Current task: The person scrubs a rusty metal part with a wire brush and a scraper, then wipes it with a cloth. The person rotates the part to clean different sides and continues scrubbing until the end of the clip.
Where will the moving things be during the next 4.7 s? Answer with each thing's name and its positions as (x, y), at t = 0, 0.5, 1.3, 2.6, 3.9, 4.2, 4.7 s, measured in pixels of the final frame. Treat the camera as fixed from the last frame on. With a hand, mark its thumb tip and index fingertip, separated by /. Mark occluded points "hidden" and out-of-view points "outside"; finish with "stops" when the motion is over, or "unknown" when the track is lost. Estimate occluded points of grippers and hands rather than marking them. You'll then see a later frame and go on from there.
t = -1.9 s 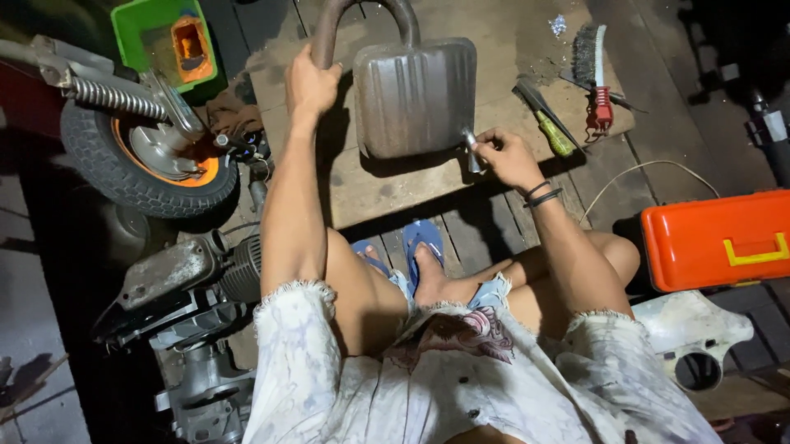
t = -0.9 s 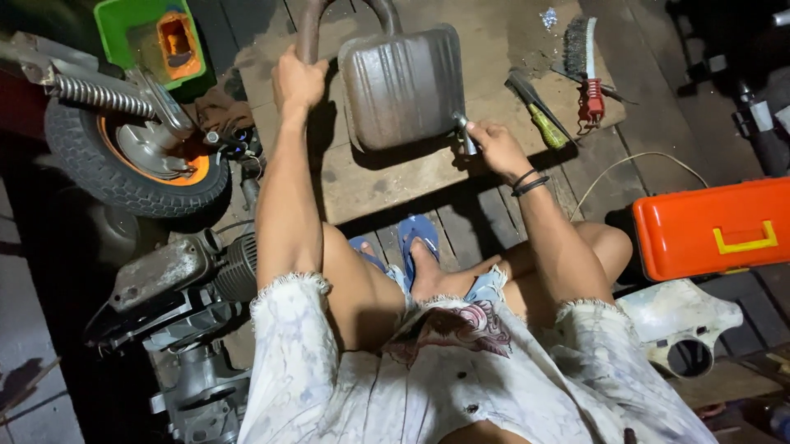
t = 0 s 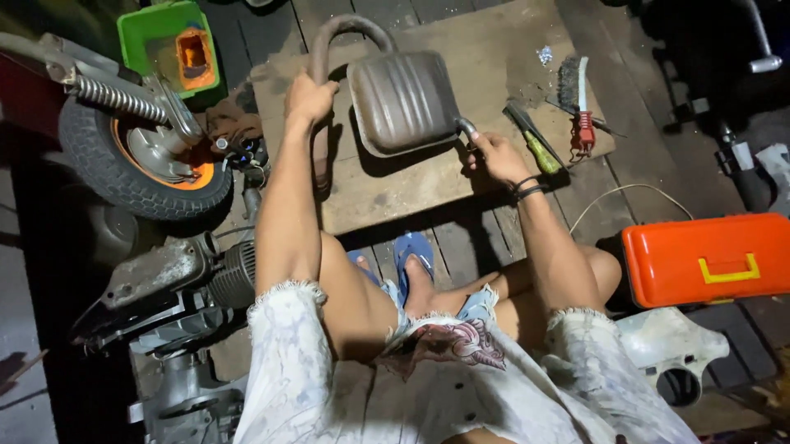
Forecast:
left hand: (336, 83)/(309, 73) (330, 76)/(329, 79) (328, 77)/(318, 79) (331, 74)/(329, 84) (323, 92)/(305, 110) (325, 98)/(308, 119) (323, 140)/(293, 100)
right hand: (473, 132)/(472, 151) (473, 112)/(470, 144) (471, 105)/(487, 132) (478, 113)/(488, 125) (467, 102)/(479, 116) (464, 101)/(479, 113) (456, 113)/(466, 106)

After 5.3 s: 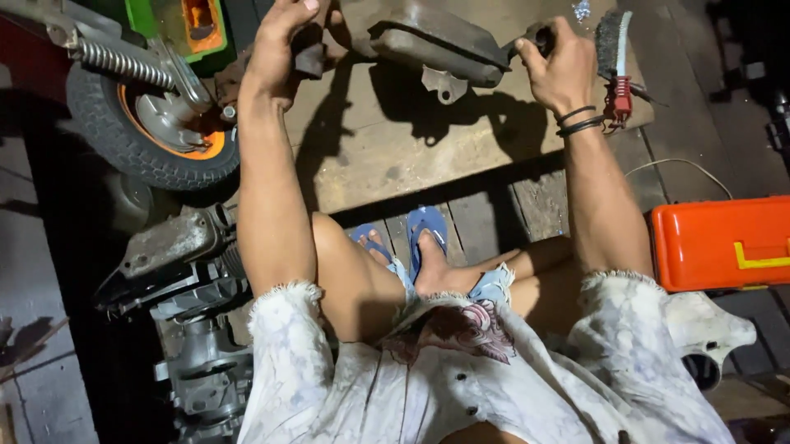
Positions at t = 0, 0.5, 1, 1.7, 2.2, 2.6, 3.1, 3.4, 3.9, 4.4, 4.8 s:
rusty metal exhaust muffler: (432, 43) (442, 27) (441, 21) (442, 23) (435, 54) (428, 62) (434, 61) (438, 27) (424, 37) (426, 42) (431, 32)
left hand: (311, 9)/outside outside outside outside (294, 6)/outside (311, 24)/(330, 29) (359, 56)/(330, 81) (352, 56)/(340, 45) (366, 98)/(350, 93) (361, 85)/(326, 102) (422, 75)/(400, 77)
right hand: (519, 37)/(535, 32) (527, 29)/(548, 33) (531, 19)/(553, 28) (529, 24)/(550, 26) (518, 51)/(543, 49) (515, 57)/(538, 57) (516, 50)/(559, 24) (512, 15)/(530, 1) (499, 18)/(510, 6) (546, 35)/(553, 29) (640, 88)/(640, 85)

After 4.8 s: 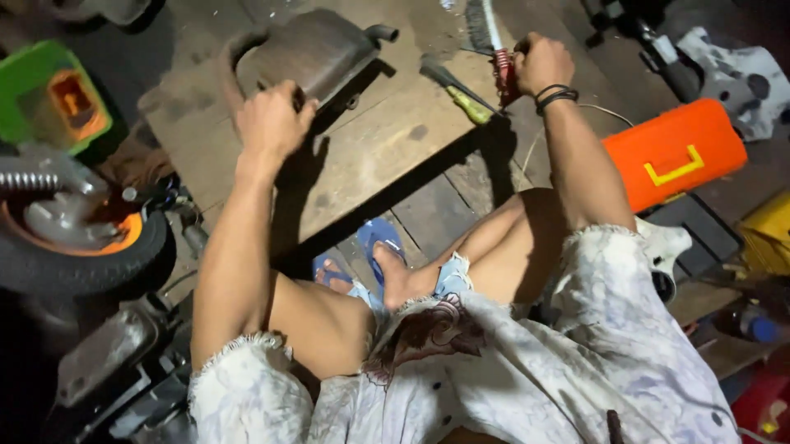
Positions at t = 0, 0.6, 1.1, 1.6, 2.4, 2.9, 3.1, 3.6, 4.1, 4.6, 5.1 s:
rusty metal exhaust muffler: (311, 55) (312, 58) (312, 58) (312, 58) (310, 58) (310, 59) (309, 59) (310, 59) (317, 66) (323, 65) (325, 65)
wire brush with red handle: (495, 42) (495, 42) (493, 38) (494, 18) (398, 105) (412, 116) (413, 115) (405, 103) (346, 117) (321, 128) (326, 126)
left hand: (315, 100)/(295, 108) (336, 127)/(321, 110) (260, 120)/(259, 110) (247, 123)/(215, 112) (263, 113)/(232, 122) (257, 118)/(232, 133) (262, 117)/(241, 132) (273, 124)/(256, 134) (307, 142)/(298, 158) (256, 134)/(278, 100) (249, 117)/(261, 114)
right hand: (523, 54)/(522, 51) (447, 84)/(460, 80) (496, 55)/(512, 46) (493, 38)/(504, 25) (415, 117)/(421, 102) (428, 130)/(431, 109) (428, 126)/(433, 109) (423, 117)/(426, 105) (342, 167)/(367, 147) (314, 183)/(336, 158) (327, 173)/(347, 153)

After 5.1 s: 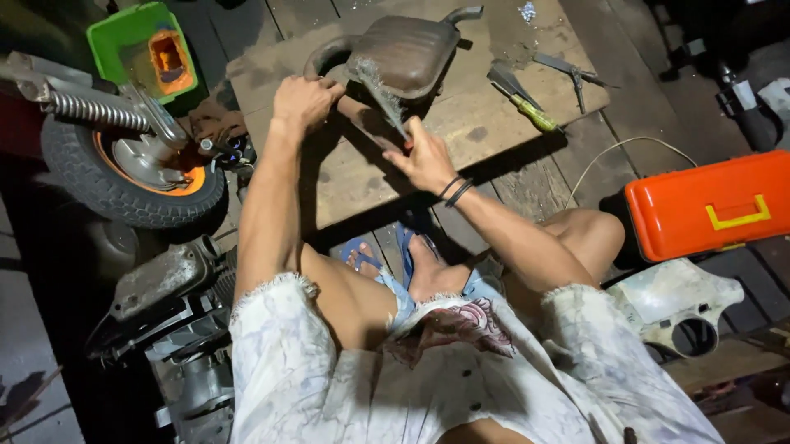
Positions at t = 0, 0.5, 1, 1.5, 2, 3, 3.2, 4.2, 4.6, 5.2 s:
rusty metal exhaust muffler: (400, 55) (336, 54) (357, 67) (368, 67) (369, 72) (377, 97) (376, 95) (382, 86) stops
wire brush with red handle: (391, 111) (442, 39) (488, 65) (488, 77) (493, 80) (499, 92) (477, 100) (461, 84) (445, 41) (447, 48)
left hand: (322, 93)/(332, 92) (357, 119)/(349, 105) (428, 131)/(411, 113) (446, 112)/(428, 114) (414, 171)/(404, 149) (476, 137)/(454, 132) (475, 142)/(458, 126) (410, 129)/(405, 59) stops
right hand: (383, 154)/(407, 139) (438, 74)/(456, 61) (475, 87)/(493, 97) (485, 111)/(497, 82) (490, 115)/(503, 82) (508, 136)/(507, 102) (493, 144)/(488, 114) (480, 127)/(463, 92) (463, 92)/(449, 54) (466, 97)/(450, 59)

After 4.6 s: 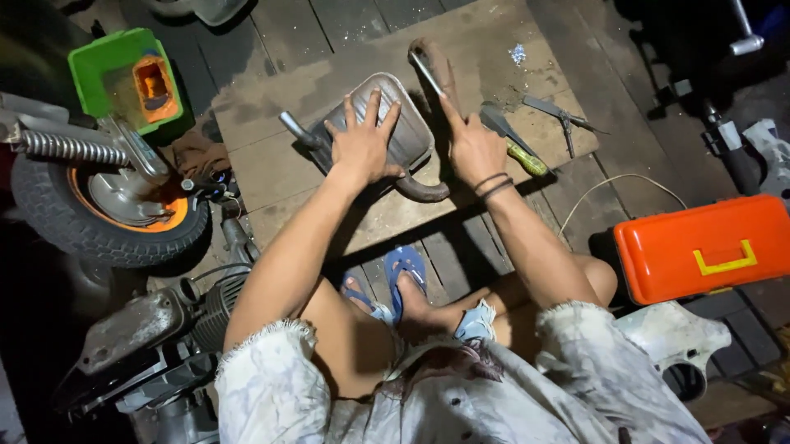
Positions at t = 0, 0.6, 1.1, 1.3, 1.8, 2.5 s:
wire brush with red handle: (438, 90) (440, 97) (451, 118) (436, 88) (440, 92) (432, 81)
right hand: (455, 141)/(442, 103) (458, 145)/(443, 107) (475, 162)/(454, 126) (461, 128)/(437, 96) (461, 138)/(440, 100) (446, 131)/(435, 88)

